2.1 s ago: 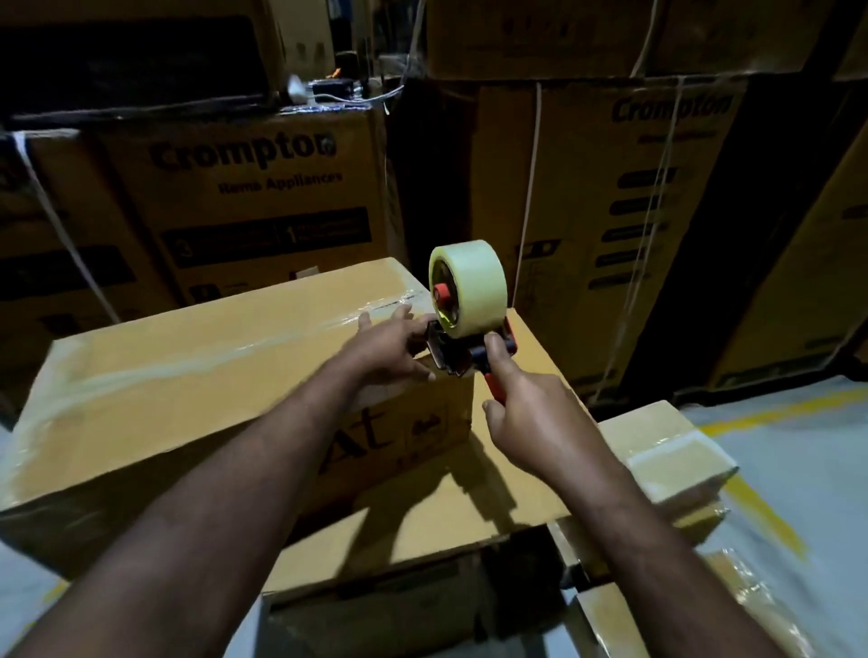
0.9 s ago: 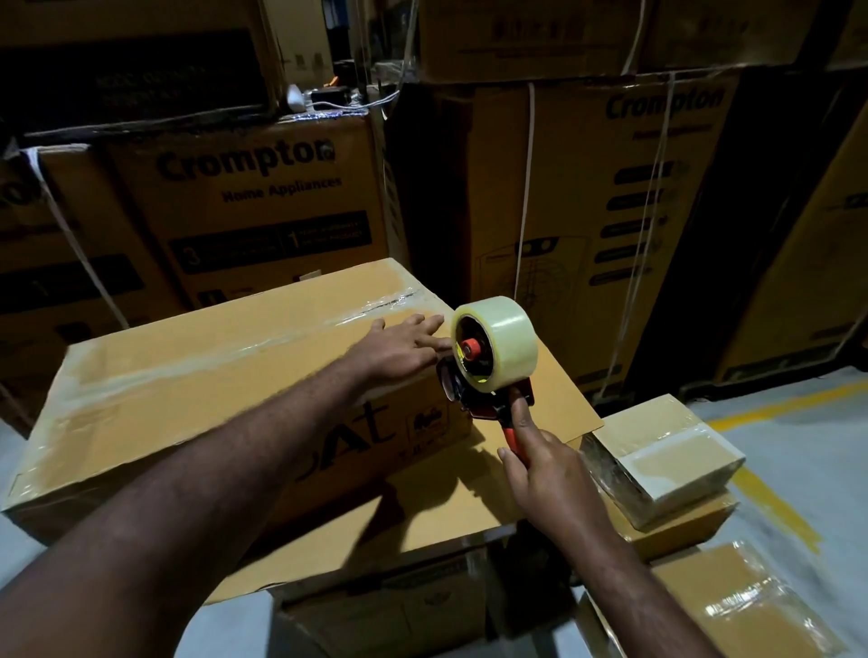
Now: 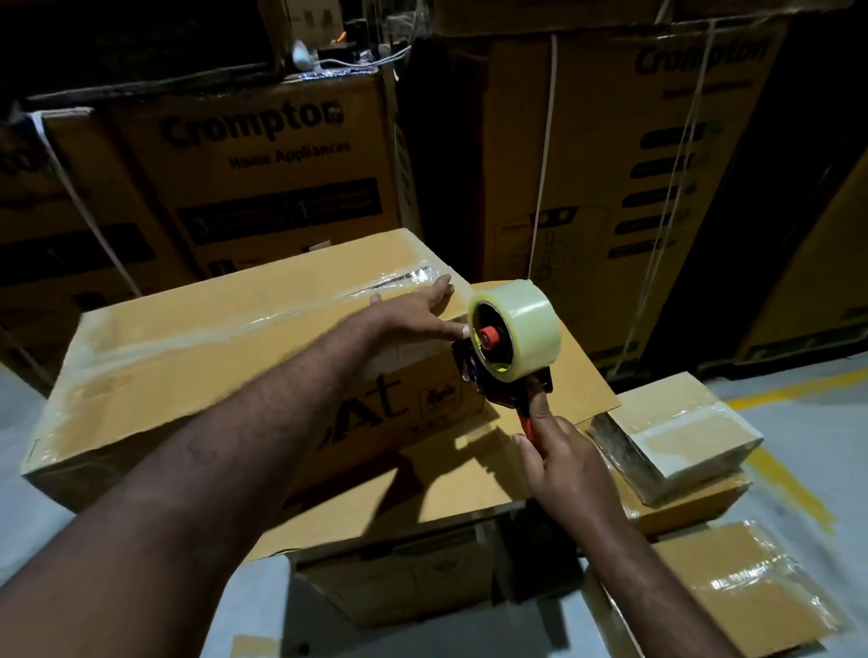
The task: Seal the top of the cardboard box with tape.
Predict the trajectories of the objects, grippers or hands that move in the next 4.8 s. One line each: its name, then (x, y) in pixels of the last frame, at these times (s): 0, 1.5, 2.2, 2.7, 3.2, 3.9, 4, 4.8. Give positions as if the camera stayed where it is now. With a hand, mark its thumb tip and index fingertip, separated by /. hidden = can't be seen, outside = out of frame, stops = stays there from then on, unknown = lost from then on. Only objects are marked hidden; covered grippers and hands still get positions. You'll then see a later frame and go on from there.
red-handled tape dispenser with tape roll: (510, 366) (493, 409) (506, 366) (446, 347) (465, 340) (443, 336) (437, 339) (344, 302)
brown boAt cardboard box: (258, 366) (255, 378) (224, 358) (215, 339) (221, 331) (260, 340) (253, 345) (235, 349)
left hand: (475, 328)/(444, 272) (472, 347)/(452, 289) (389, 377)/(404, 317) (406, 392)/(378, 351) (358, 384)/(348, 355) (209, 426)/(226, 368) (175, 435)/(176, 376) (155, 405)/(118, 393)
right hand: (514, 438)/(539, 381) (483, 465)/(508, 415) (516, 393)/(518, 371) (464, 370)/(469, 357) (477, 370)/(480, 361) (451, 369)/(463, 367) (451, 371)/(459, 368) (249, 356)/(249, 341)

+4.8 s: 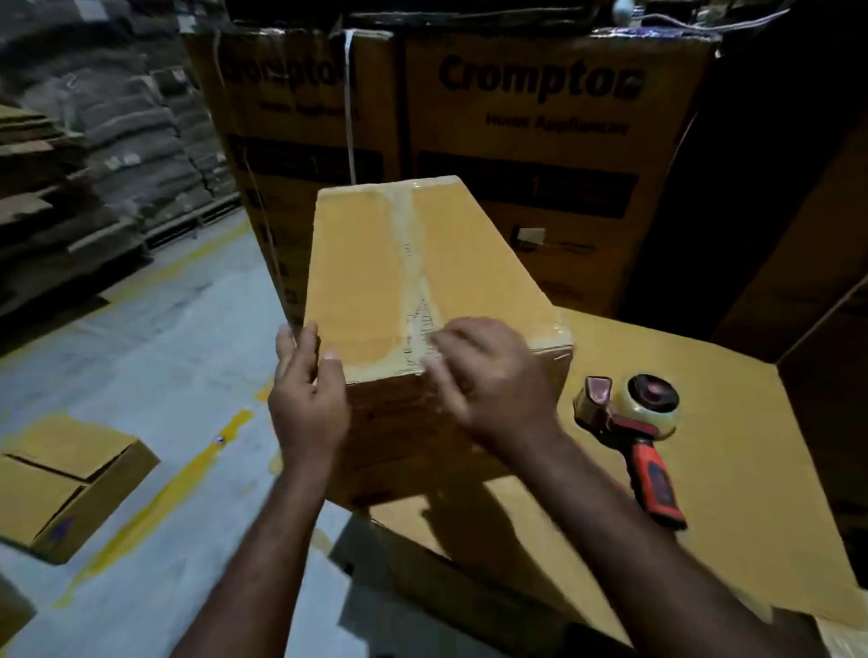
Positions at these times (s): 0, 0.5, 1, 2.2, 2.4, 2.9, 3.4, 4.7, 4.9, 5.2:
brown boAt cardboard box: (420, 332) (419, 337) (419, 332) (425, 334) (427, 339) (422, 334) (396, 320) (385, 284) stops
left hand: (332, 352)/(310, 324) (314, 363)/(327, 336) (312, 363)/(330, 342) (307, 353)/(298, 317) (315, 363)/(309, 326) (329, 299)/(321, 268) (331, 185)/(324, 175) (208, 262)/(200, 290) (224, 269)/(221, 288) (244, 254)/(235, 273)
right hand: (434, 354)/(438, 333) (478, 368)/(471, 340) (411, 397)/(417, 353) (542, 360)/(559, 319) (544, 318)/(558, 297) (547, 302)/(551, 297) (404, 337)/(457, 328) (509, 238)/(523, 228) (249, 265)/(274, 251) (212, 327)/(246, 290)

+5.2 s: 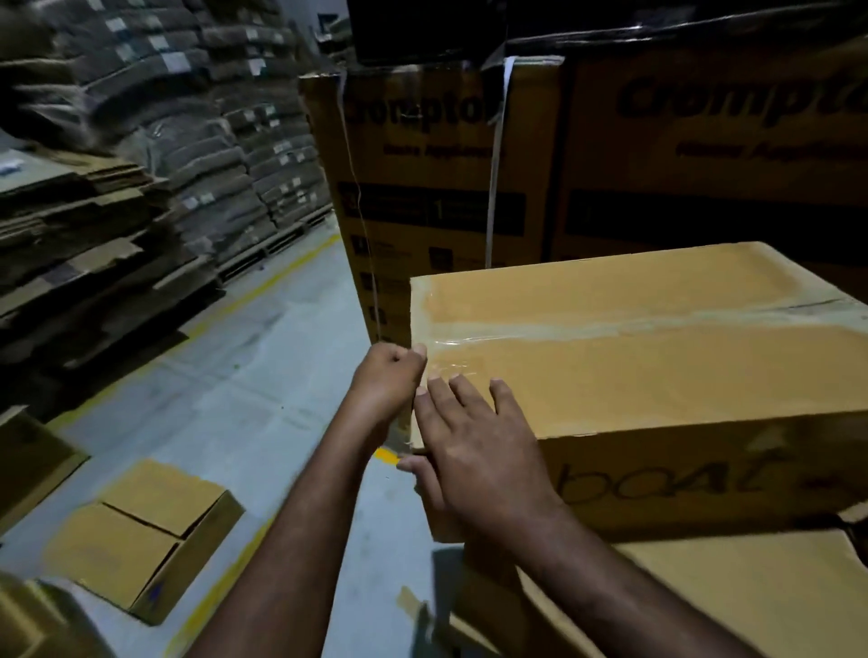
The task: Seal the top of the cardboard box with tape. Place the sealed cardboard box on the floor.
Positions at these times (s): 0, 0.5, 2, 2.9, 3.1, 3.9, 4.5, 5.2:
brown boAt cardboard box: (637, 387) (637, 379) (615, 440) (693, 400) outside hidden hidden outside
left hand: (420, 344)/(415, 372) (425, 298)/(412, 303) (479, 333)/(455, 357) (590, 268)/(577, 290) (740, 245)/(705, 274) unknown
right hand: (407, 455)/(432, 395) (407, 444)/(414, 424) (683, 615)/(791, 538) outside outside unknown

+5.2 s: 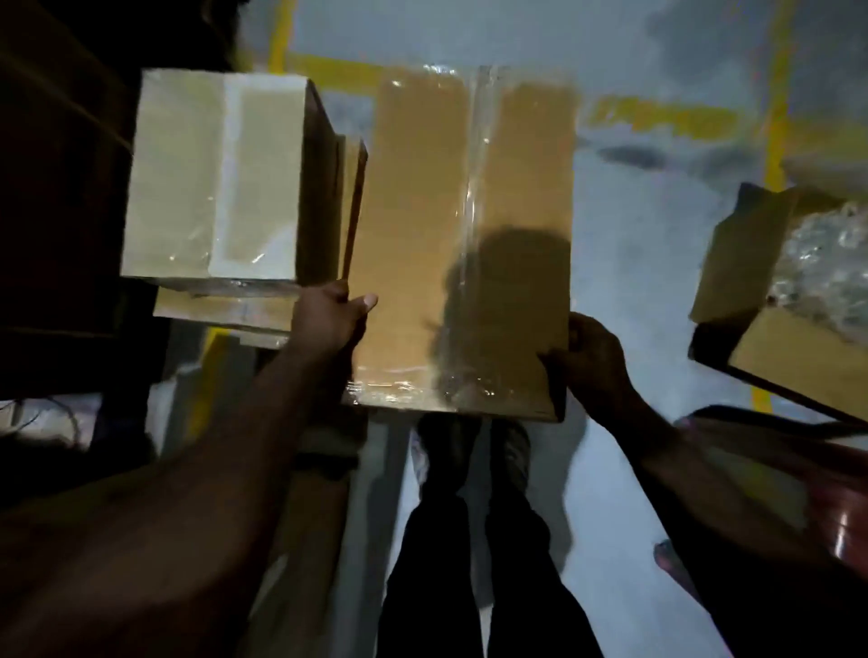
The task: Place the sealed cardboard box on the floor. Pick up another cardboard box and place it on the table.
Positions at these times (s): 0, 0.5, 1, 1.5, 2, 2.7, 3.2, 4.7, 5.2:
brown boAt cardboard box: (464, 244) (445, 266) (415, 264) stops
left hand: (376, 294)/(348, 314) (360, 334)/(364, 337) (391, 302)/(375, 293) (322, 428)/(310, 394) outside unknown
right hand: (539, 353)/(541, 325) (505, 338)/(522, 329) (492, 304)/(503, 303) (364, 421)/(360, 442) outside unknown

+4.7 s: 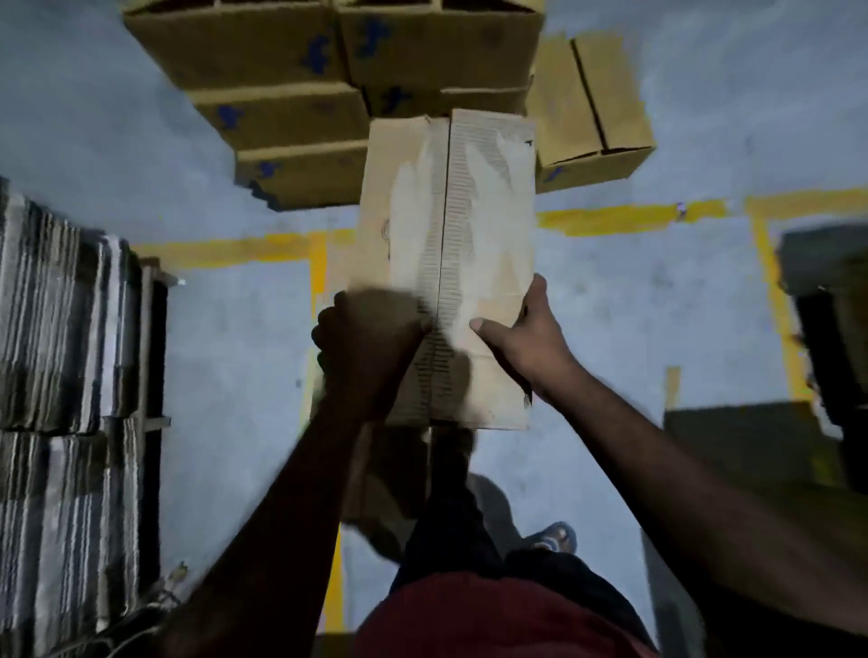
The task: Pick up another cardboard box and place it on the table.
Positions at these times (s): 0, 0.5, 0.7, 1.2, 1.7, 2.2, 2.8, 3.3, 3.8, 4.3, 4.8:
pale cardboard box with torn top: (445, 271) outside outside outside outside outside outside outside outside stops
left hand: (429, 319)/(360, 307) outside outside unknown
right hand: (474, 324)/(509, 288) outside unknown

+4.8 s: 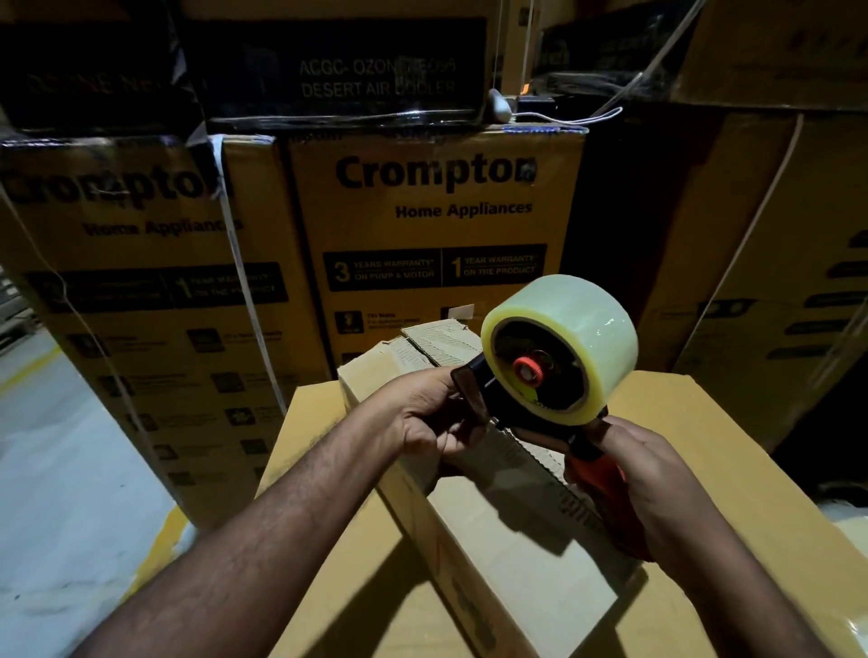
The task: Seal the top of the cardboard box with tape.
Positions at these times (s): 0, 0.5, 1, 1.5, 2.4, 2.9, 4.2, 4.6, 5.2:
red-handled tape dispenser with tape roll: (556, 404) (511, 382) (452, 306) (429, 295) (407, 301) (395, 301) (405, 335) (415, 344) (441, 393)
pale cardboard box with torn top: (488, 495) (488, 495) (488, 495) (488, 495) (488, 495) (488, 495) (504, 478) (505, 487) (489, 490)
left hand: (480, 396)/(480, 402) (455, 363)/(457, 364) (435, 316)/(433, 315) (413, 322)/(415, 324) (397, 326)/(395, 328) (398, 352)/(381, 339) (415, 341)/(410, 339) (423, 350)/(398, 331) (424, 355)/(408, 335)
right hand: (574, 428)/(564, 456) (546, 412)/(534, 435) (490, 332)/(483, 383) (468, 321)/(462, 361) (452, 335)/(458, 367) (443, 341)/(451, 380) (476, 392)/(478, 361) (477, 417)/(484, 355) (538, 459)/(529, 388)

